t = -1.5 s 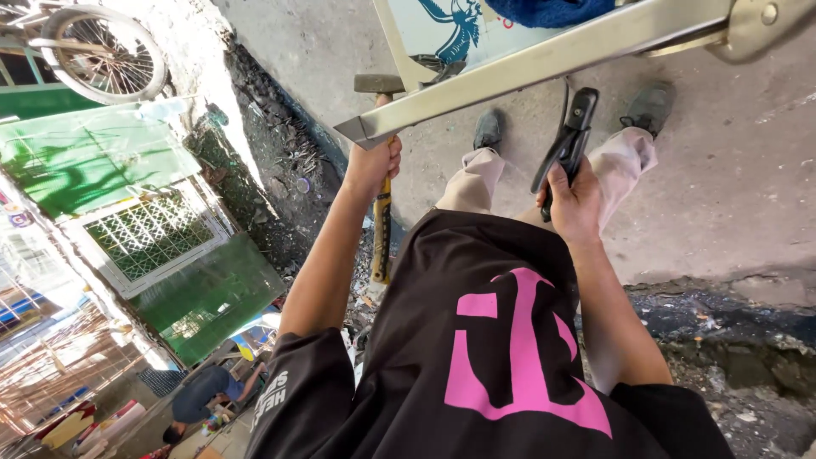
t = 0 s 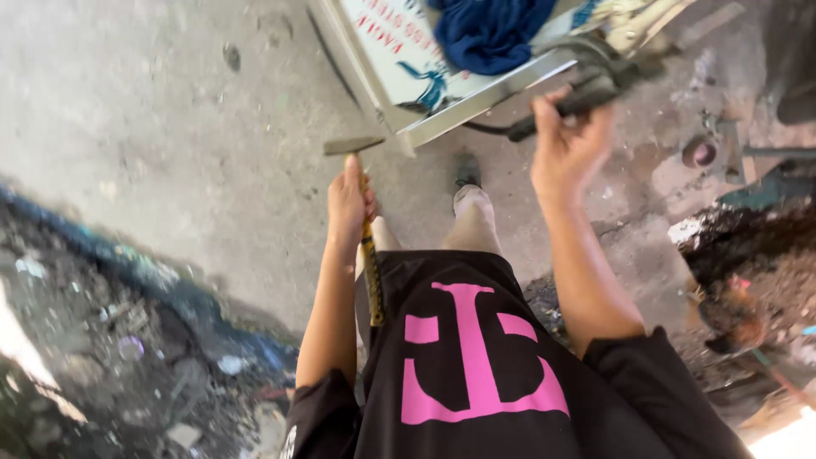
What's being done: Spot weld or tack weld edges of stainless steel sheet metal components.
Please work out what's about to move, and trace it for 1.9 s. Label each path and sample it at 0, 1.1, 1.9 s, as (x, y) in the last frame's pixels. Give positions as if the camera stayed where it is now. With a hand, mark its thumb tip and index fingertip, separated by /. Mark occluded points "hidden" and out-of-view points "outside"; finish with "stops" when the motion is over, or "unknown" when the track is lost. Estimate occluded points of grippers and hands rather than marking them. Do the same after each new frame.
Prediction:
hammer with yellow and black handle: (366, 229) hidden outside
black welding electrode holder: (593, 89) outside hidden
left hand: (348, 160)/(365, 183) (495, 198)/(473, 193) outside
right hand: (543, 104)/(571, 87) (668, 149)/(664, 148) outside

